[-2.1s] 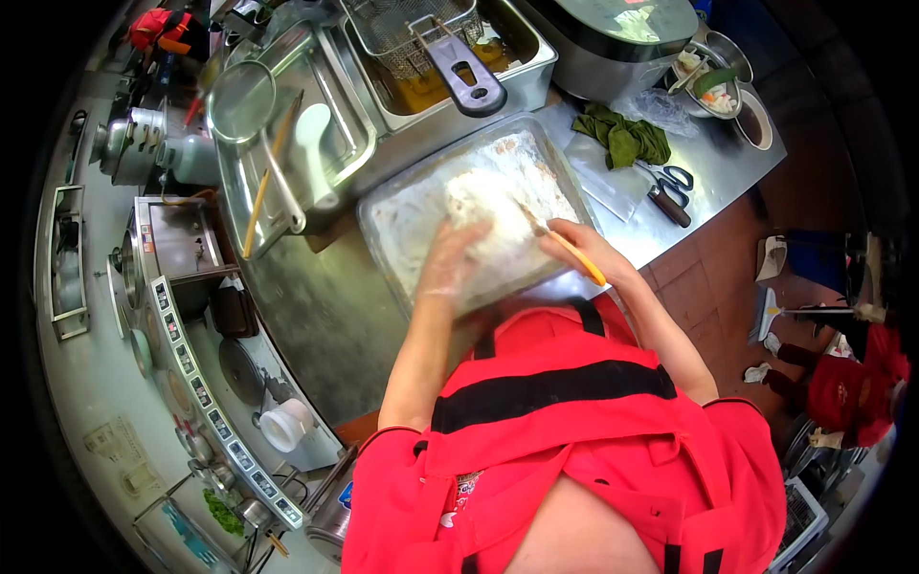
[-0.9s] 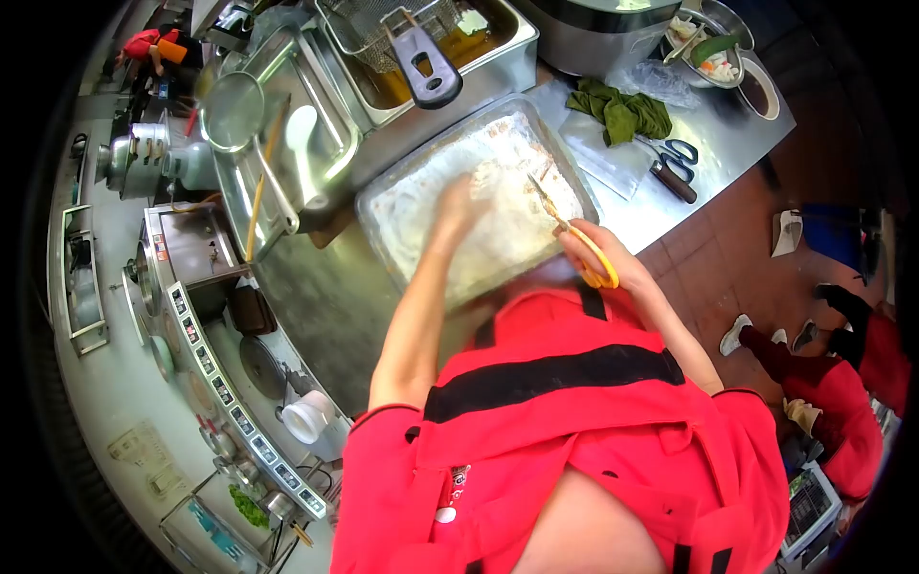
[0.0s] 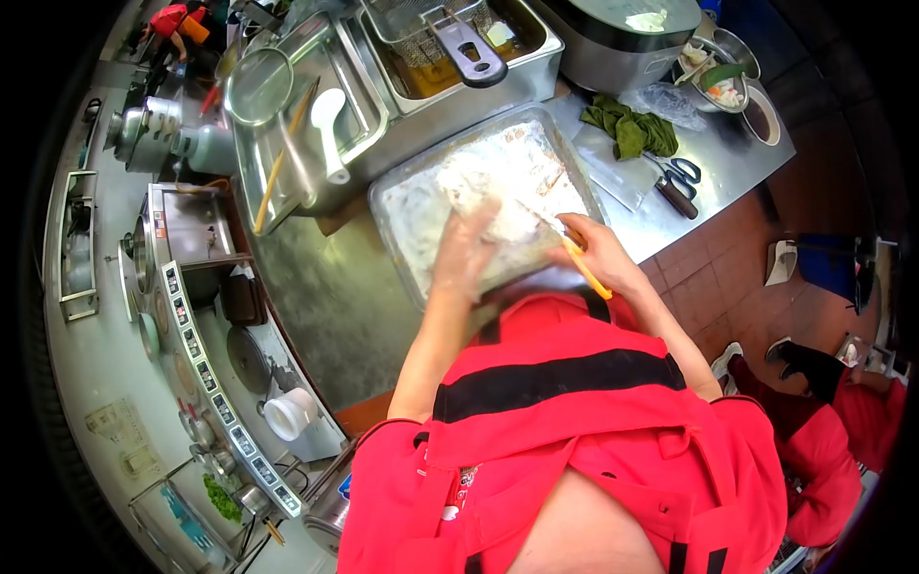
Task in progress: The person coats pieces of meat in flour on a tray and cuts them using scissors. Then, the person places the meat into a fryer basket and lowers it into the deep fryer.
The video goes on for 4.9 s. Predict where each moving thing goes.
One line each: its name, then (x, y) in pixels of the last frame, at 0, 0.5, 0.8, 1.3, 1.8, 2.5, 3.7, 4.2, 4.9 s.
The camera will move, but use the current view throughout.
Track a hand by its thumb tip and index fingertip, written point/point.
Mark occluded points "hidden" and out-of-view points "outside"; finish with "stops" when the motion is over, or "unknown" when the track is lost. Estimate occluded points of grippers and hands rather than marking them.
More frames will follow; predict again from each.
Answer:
yellow-handled scissors: (570, 250) (571, 249) (562, 238) (561, 229) (558, 214) (568, 197) (581, 225) (578, 246) (564, 254)
large piece of floured meat: (482, 192) (490, 192) (494, 190) (502, 186) (509, 185) (493, 189) (496, 200) (485, 200) (478, 205)
left hand: (495, 203)/(494, 182) (506, 202)/(502, 180) (515, 200)/(508, 177) (526, 206)/(512, 169) (534, 209)/(522, 170) (496, 209)/(491, 176) (501, 217)/(476, 184) (489, 209)/(479, 192) (489, 229)/(475, 205)
right hand: (547, 255)/(556, 222) (547, 253)/(555, 222) (539, 239)/(550, 214) (535, 225)/(547, 207) (531, 212)/(549, 210) (548, 190)/(554, 207) (568, 226)/(565, 236) (561, 250)/(567, 238) (536, 253)/(543, 212)

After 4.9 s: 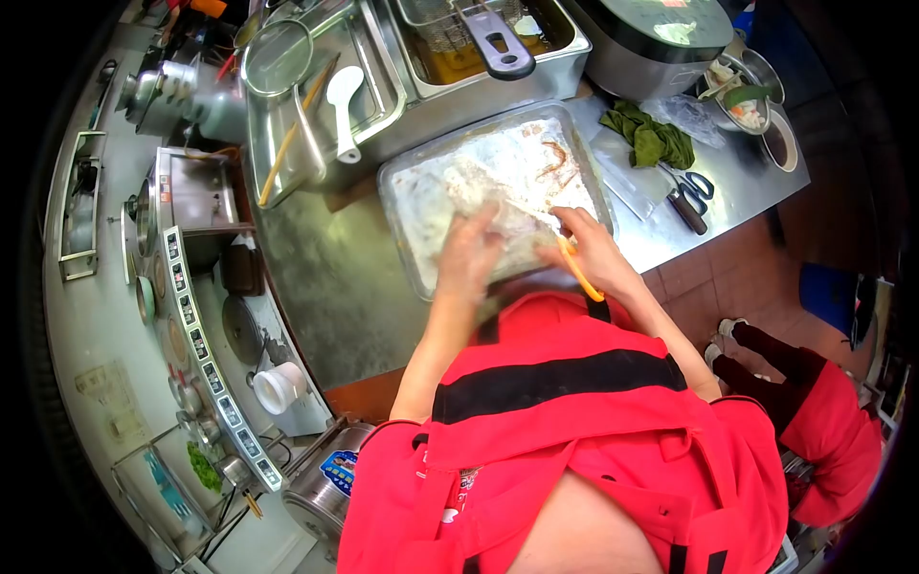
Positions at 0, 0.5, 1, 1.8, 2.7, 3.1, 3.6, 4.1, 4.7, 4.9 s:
yellow-handled scissors: (570, 257) (577, 249) (569, 237) (566, 236) (567, 226) (574, 233) (567, 216) (569, 207) (580, 212) (558, 219)
large piece of floured meat: (488, 198) (488, 188) (499, 186) (502, 185) (513, 176) (504, 174) (514, 179) (514, 180) (490, 185) (482, 192)
left hand: (497, 223)/(486, 197) (496, 204)/(487, 181) (519, 207)/(504, 175) (503, 188)/(491, 161) (526, 196)/(517, 163) (502, 183)/(480, 161) (527, 193)/(519, 161) (521, 194)/(517, 165) (489, 182)/(476, 163) (476, 184)/(465, 170)
right hand: (542, 253)/(554, 212) (557, 253)/(569, 235) (546, 235)/(556, 210) (542, 236)/(554, 205) (539, 223)/(550, 201) (549, 232)/(563, 201) (542, 217)/(562, 212) (543, 205)/(557, 202) (572, 187)/(558, 217) (546, 199)/(537, 229)

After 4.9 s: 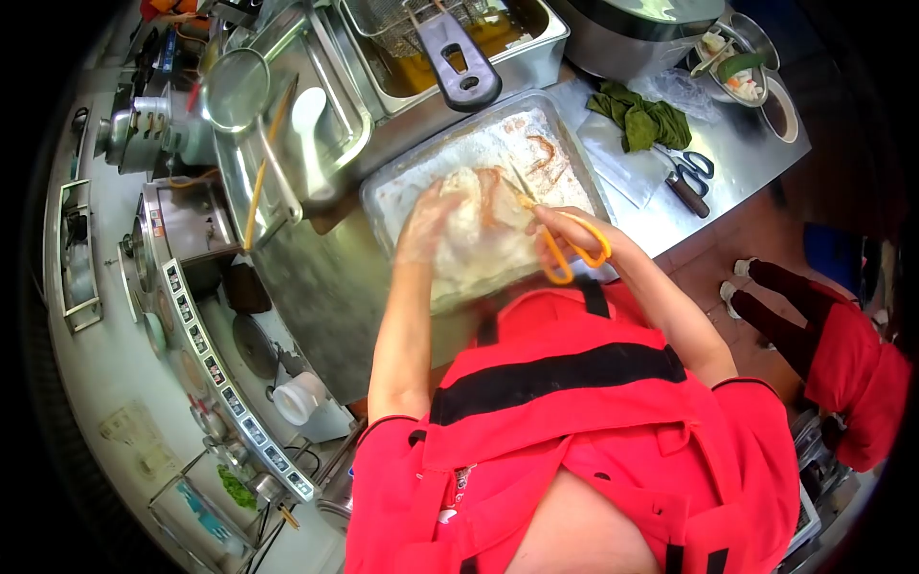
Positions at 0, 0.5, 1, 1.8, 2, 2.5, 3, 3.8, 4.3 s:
yellow-handled scissors: (551, 224) (539, 207) (557, 227) (541, 223) (561, 193) (531, 214) (550, 241) (552, 240) (566, 215)
large piece of floured meat: (470, 199) (469, 201) (462, 199) (456, 195) (456, 195) (446, 206) (443, 216) (468, 171) (487, 189)
left hand: (461, 194)/(449, 177) (464, 198)/(456, 179) (442, 185)/(450, 176) (441, 184)/(436, 172) (448, 185)/(436, 174) (440, 197)/(434, 185) (449, 213)/(437, 194) (461, 165)/(444, 153) (493, 194)/(463, 166)
right hand: (536, 206)/(530, 234) (513, 191)/(522, 221) (545, 206)/(533, 237) (520, 202)/(521, 232) (546, 161)/(534, 200) (500, 191)/(512, 219) (523, 228)/(537, 254) (528, 228)/(538, 252) (552, 194)/(545, 226)

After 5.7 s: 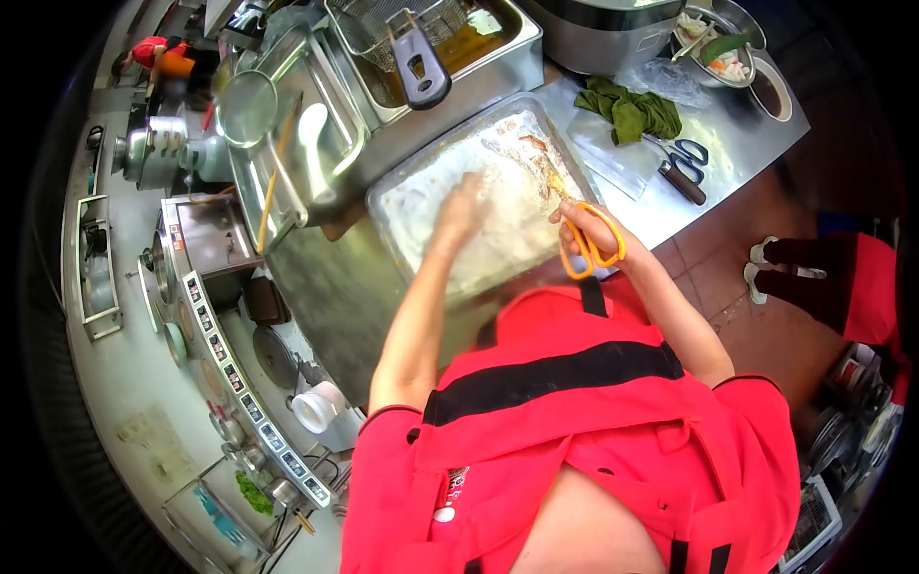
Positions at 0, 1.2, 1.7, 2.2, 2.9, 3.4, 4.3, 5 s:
yellow-handled scissors: (574, 220) (552, 270) (554, 261) (547, 253) (544, 241) (548, 234) (539, 223) (535, 224)
large piece of floured meat: (492, 194) (455, 231) (459, 220) (463, 213) (464, 208) (468, 205) stops
left hand: (486, 200)/(473, 178) (457, 231)/(450, 205) (474, 227)/(445, 191) (480, 221)/(448, 188) (481, 222)/(453, 185) (484, 222)/(458, 185) (479, 226)/(465, 187) (478, 200)/(484, 185)
right hand: (562, 203)/(553, 222) (521, 278)/(519, 222) (519, 267)/(522, 219) (519, 255)/(535, 242) (513, 246)/(527, 219) (517, 237)/(542, 229) (506, 234)/(524, 216) (501, 234)/(514, 208)

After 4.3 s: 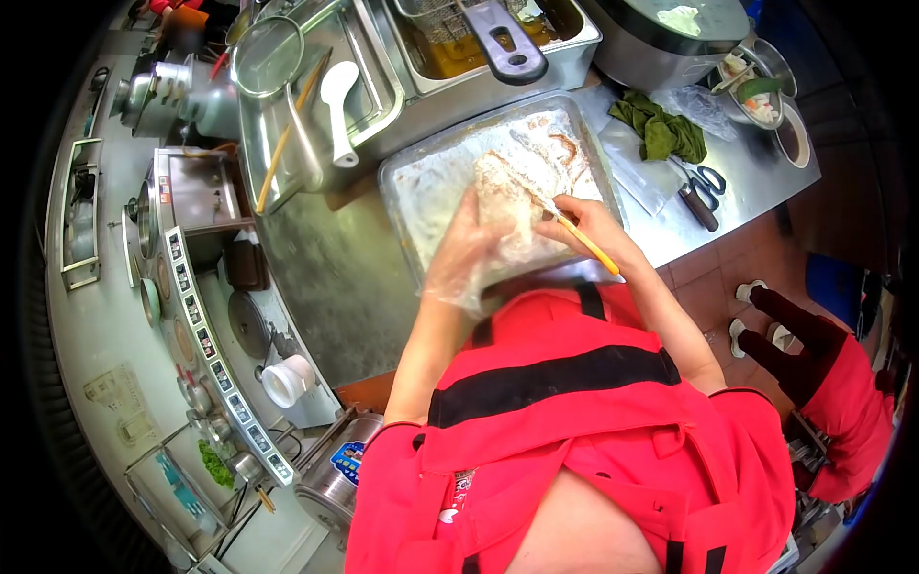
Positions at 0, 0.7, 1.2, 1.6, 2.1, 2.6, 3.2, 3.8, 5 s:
yellow-handled scissors: (569, 225) (564, 225) (566, 231) (564, 222) (571, 212) (555, 193) (588, 223) (561, 231) (603, 204)
large piece of floured meat: (504, 197) (504, 193) (505, 192) (513, 194) (513, 200) (491, 198) (466, 207) (474, 215) (501, 188)
left hand: (514, 219)/(500, 175) (516, 192)/(520, 177) (492, 192)/(489, 172) (513, 194)/(517, 175) (524, 203)/(530, 191) (487, 199)/(500, 183) (480, 196)/(484, 190) (473, 203)/(470, 199) (496, 180)/(501, 172)
right hand: (536, 231)/(552, 215) (531, 230)/(543, 205) (534, 236)/(545, 197) (534, 224)/(552, 211) (541, 210)/(563, 216) (522, 195)/(538, 204) (561, 203)/(575, 233) (527, 215)/(547, 244) (580, 207)/(609, 208)

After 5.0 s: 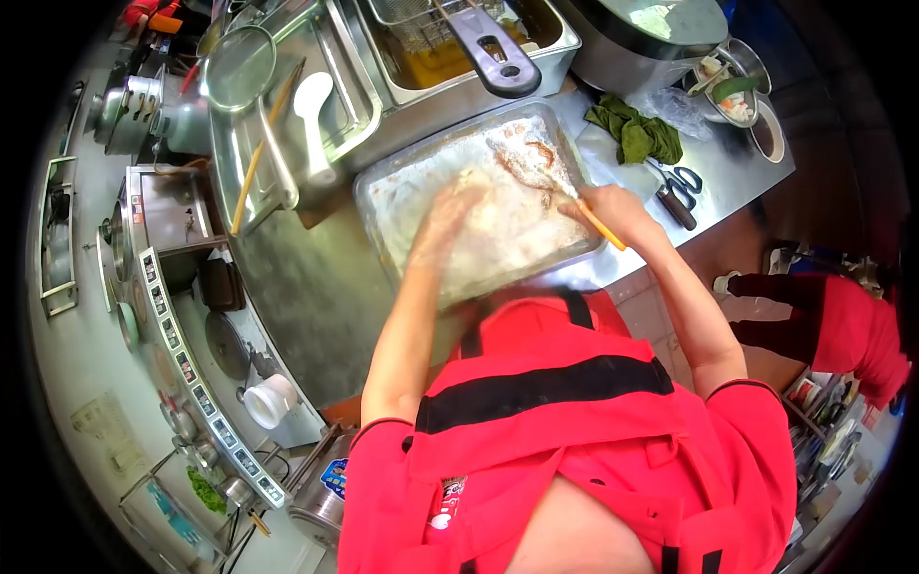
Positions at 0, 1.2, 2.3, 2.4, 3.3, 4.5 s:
yellow-handled scissors: (584, 211) (582, 233) (579, 265) (575, 268) (572, 261) (569, 256)
large piece of floured meat: (481, 199) (479, 190) (470, 204) (472, 207) (487, 198) (508, 206)
left hand: (476, 192)/(480, 183) (488, 184)/(463, 163) (450, 195)/(456, 170) (460, 201)/(458, 173) (500, 213)/(472, 169) (523, 221)/(503, 176)
right hand: (561, 215)/(590, 214) (562, 229)/(581, 249) (556, 277)/(564, 226) (552, 284)/(561, 227) (546, 265)/(554, 249) (542, 256)/(550, 246)

